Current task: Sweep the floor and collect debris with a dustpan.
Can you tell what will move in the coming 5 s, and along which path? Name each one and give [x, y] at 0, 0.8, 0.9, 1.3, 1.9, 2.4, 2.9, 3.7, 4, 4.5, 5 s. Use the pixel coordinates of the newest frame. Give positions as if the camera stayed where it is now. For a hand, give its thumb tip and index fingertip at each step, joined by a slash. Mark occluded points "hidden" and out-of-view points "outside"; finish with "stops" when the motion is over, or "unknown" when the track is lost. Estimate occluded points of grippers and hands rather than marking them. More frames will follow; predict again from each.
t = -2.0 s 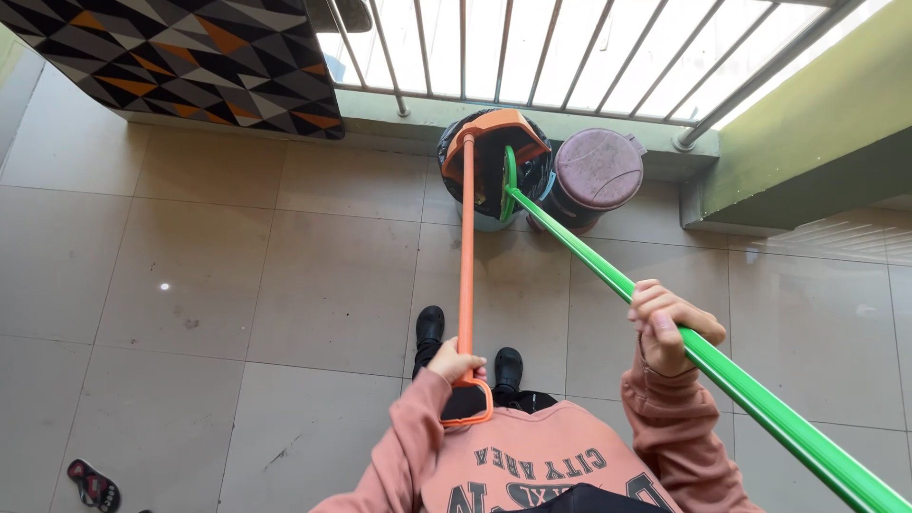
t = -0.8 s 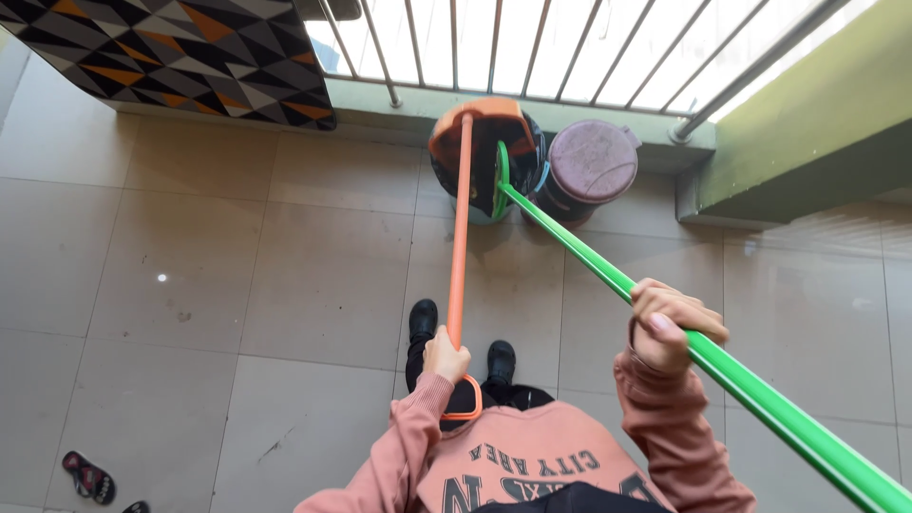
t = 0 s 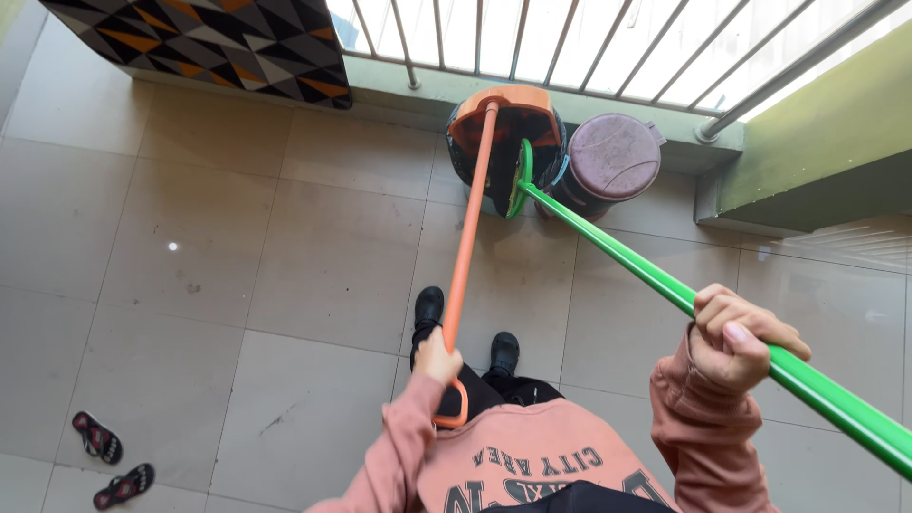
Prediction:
orange long-handled dustpan: [494, 117] [499, 110] [506, 100] [492, 125] [498, 122] [502, 136] [357, 144] [210, 389] [196, 431] outside outside
green broom with black bristles: [663, 282] [668, 270] [669, 271] [670, 271] [670, 269] [683, 289] [594, 225] [256, 276] [163, 285] [54, 385] outside
left hand: [452, 349]/[442, 333] [457, 324]/[454, 314] [455, 326]/[450, 315] [450, 338]/[439, 324] [461, 338]/[455, 331] [465, 354]/[461, 343] [413, 411]/[398, 412] [329, 441]/[327, 458] [312, 461]/[315, 484] [292, 503]/outside [272, 492]/[282, 496]
right hand: [737, 323]/[746, 333] [750, 299]/[768, 302] [750, 302]/[769, 301] [752, 297]/[768, 309] [772, 298]/[771, 321] [770, 313]/[798, 329] [727, 268]/[770, 274] [252, 215]/[280, 224] [118, 241]/[128, 244] outside/[34, 358] outside

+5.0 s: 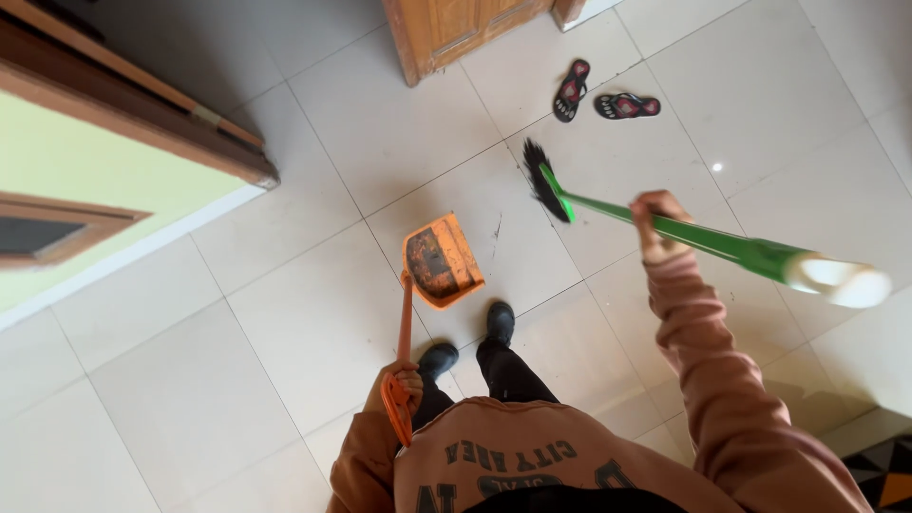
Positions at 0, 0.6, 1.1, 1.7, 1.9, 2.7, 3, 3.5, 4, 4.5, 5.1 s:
orange long-handled dustpan: [439, 262] [447, 243] [391, 274] [376, 291] [385, 286] [387, 276] [356, 306] [320, 335] [373, 318] [423, 283] [398, 280]
green broom with black bristles: [634, 218] [577, 244] [540, 304] [525, 333] [545, 276] [530, 316] [504, 319] [501, 334] [546, 342] [585, 270] [553, 356]
left hand: [413, 363]/[402, 372] [424, 355]/[411, 366] [365, 384]/[355, 392] [348, 394]/[337, 403] [359, 394]/[343, 406] [363, 383]/[354, 400] [348, 401]/[343, 412] [335, 426]/[335, 433] [356, 407]/[355, 416] [397, 384]/[400, 390] [361, 365]/[363, 370]
right hand: [638, 200]/[637, 206] [586, 246]/[577, 256] [540, 329]/[546, 331] [523, 387]/[542, 361] [543, 308]/[556, 287] [540, 342]/[548, 327] [510, 347]/[518, 327] [515, 367]/[522, 353] [563, 391]/[570, 364] [596, 305]/[604, 290] [584, 426]/[583, 393]

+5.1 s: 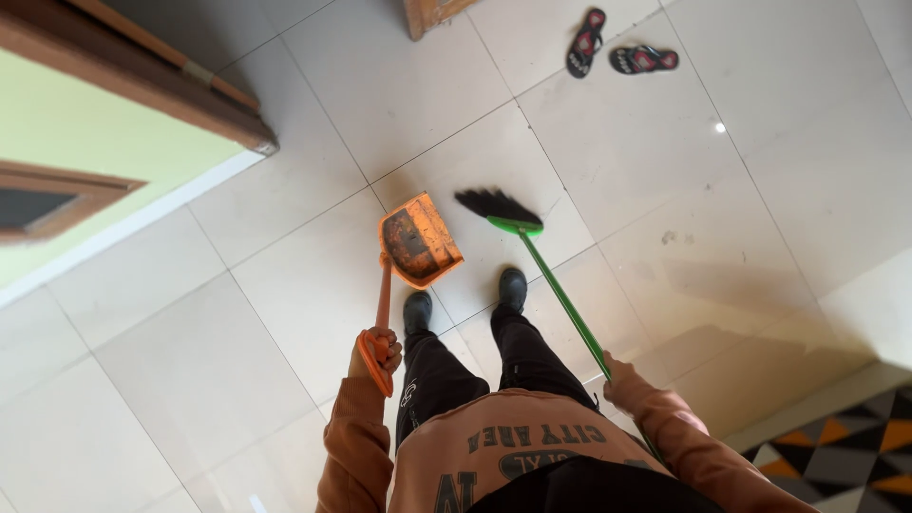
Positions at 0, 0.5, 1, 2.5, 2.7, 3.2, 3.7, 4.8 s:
orange long-handled dustpan: [418, 242] [395, 261] [416, 252] [399, 228] [394, 224] [392, 223] [390, 224] [377, 220]
green broom with black bristles: [574, 316] [566, 343] [547, 353] [454, 337] [477, 333] [435, 351] [479, 345] [425, 340]
left hand: [384, 329]/[386, 333] [357, 306]/[361, 311] [368, 295]/[373, 301] [369, 257]/[363, 266] [355, 249]/[363, 258] [372, 259]/[363, 269] [358, 256]/[360, 264] [356, 249]/[350, 260]
right hand: [607, 383]/[605, 352] [563, 390]/[568, 378] [539, 381]/[551, 373] [440, 368]/[450, 358] [466, 356]/[470, 362] [427, 381]/[439, 369] [469, 368]/[473, 365] [413, 376]/[427, 359]

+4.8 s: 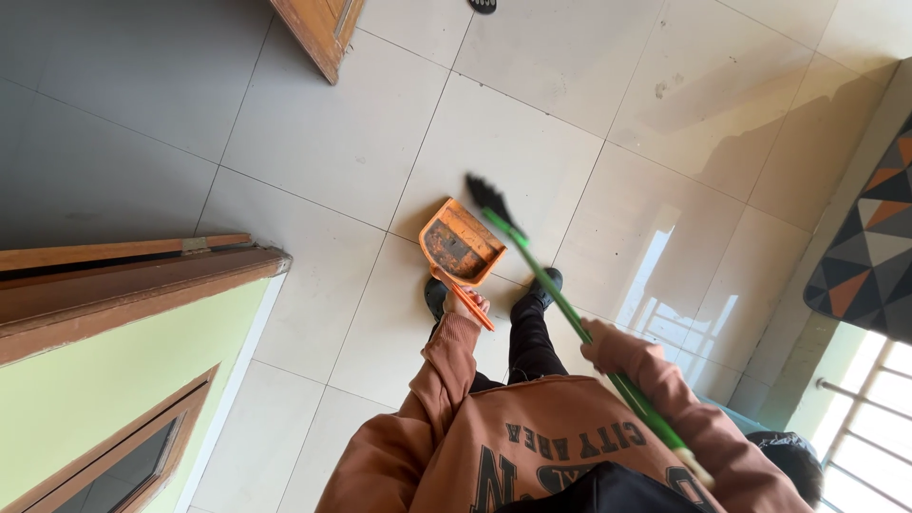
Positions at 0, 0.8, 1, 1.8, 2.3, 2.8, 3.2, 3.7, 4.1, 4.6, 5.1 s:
orange long-handled dustpan: [460, 244] [461, 243] [455, 248] [460, 268] [517, 298] [561, 337] [579, 321] [602, 288] [628, 287] [652, 270] [656, 274]
green broom with black bristles: [567, 311] [569, 311] [561, 329] [627, 206] [648, 183] [636, 156] [552, 119] [578, 136] [606, 151] [558, 127] [588, 167]
left hand: [462, 281]/[464, 293] [462, 284]/[462, 295] [459, 285]/[458, 296] [469, 330]/[475, 332] [547, 355]/[554, 357] [618, 396]/[627, 384] [653, 346]/[661, 335] [668, 289]/[676, 289] [691, 294]/[697, 281] [725, 244]/[736, 237] [736, 232]/[743, 224]
right hand: [585, 346]/[580, 325] [580, 336]/[575, 318] [586, 360]/[579, 336] [667, 234]/[651, 209] [698, 194]/[674, 171] [671, 154]/[645, 138] [588, 108]/[579, 106] [596, 132]/[594, 134] [630, 129]/[615, 134] [573, 113]/[576, 109] [610, 133]/[582, 154]

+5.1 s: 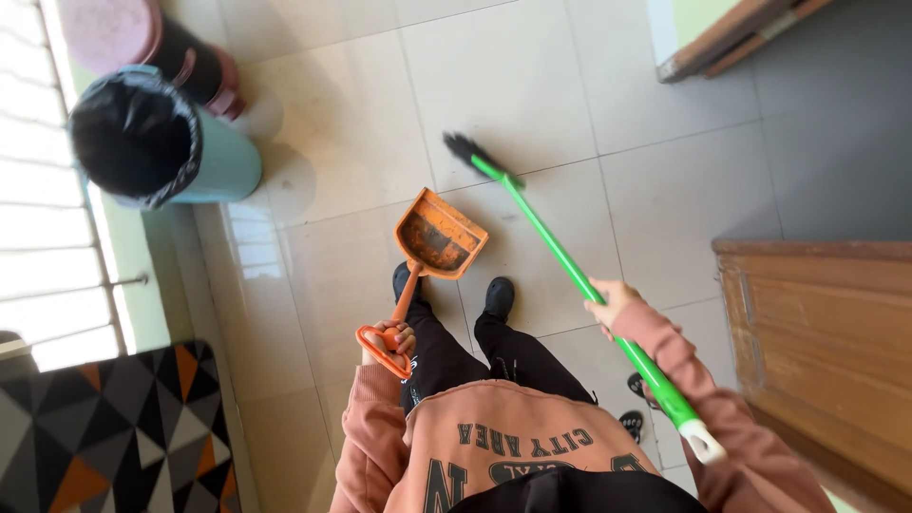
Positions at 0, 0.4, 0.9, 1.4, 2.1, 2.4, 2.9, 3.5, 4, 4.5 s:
orange long-handled dustpan: [439, 237] [428, 260] [448, 260] [459, 246] [435, 223] [426, 222] [431, 220] [426, 219] [417, 218] [418, 223]
green broom with black bristles: [574, 272] [558, 252] [609, 333] [635, 322] [515, 322] [482, 337] [537, 307] [521, 316] [498, 331] [486, 337]
left hand: [402, 315]/[403, 324] [399, 341]/[401, 347] [416, 318]/[416, 325] [429, 276]/[429, 282] [431, 263]/[435, 266] [435, 274]/[437, 278] [425, 268]/[425, 272] [419, 265]/[415, 270] [408, 256]/[407, 261] [419, 263]/[417, 267]
right hand: [586, 305]/[584, 280] [567, 287]/[567, 261] [639, 387]/[639, 353] [644, 355]/[649, 336] [513, 349]/[526, 332] [480, 383]/[496, 359] [531, 338]/[541, 319] [522, 362]/[533, 338] [502, 368]/[511, 345] [486, 368]/[496, 348]

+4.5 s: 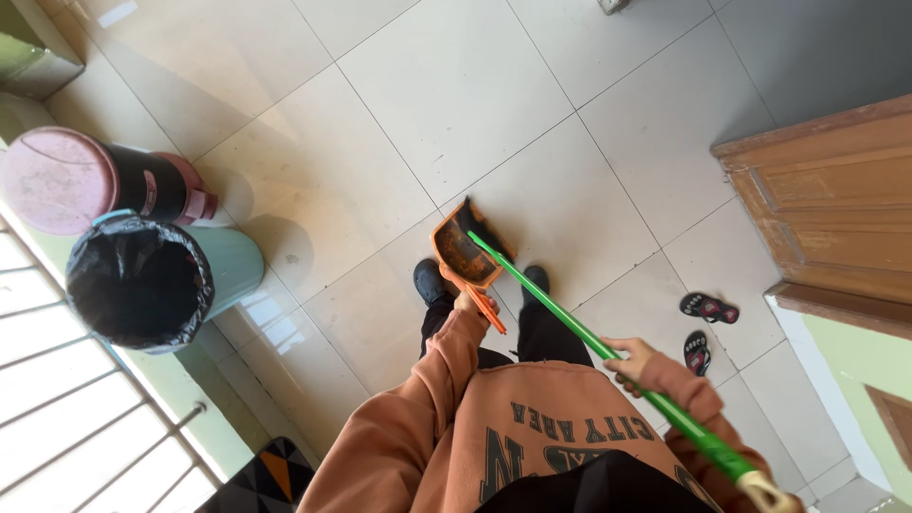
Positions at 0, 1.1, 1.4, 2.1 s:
orange long-handled dustpan: [466, 249] [497, 312] [482, 322] [479, 343]
green broom with black bristles: [584, 333] [623, 293] [644, 326] [632, 341]
left hand: [483, 287]/[482, 291] [476, 336]/[483, 342] [478, 344]/[482, 358] [487, 359]/[493, 370]
right hand: [601, 364]/[596, 340] [645, 312]/[629, 290] [677, 341]/[661, 322] [673, 348]/[650, 333]

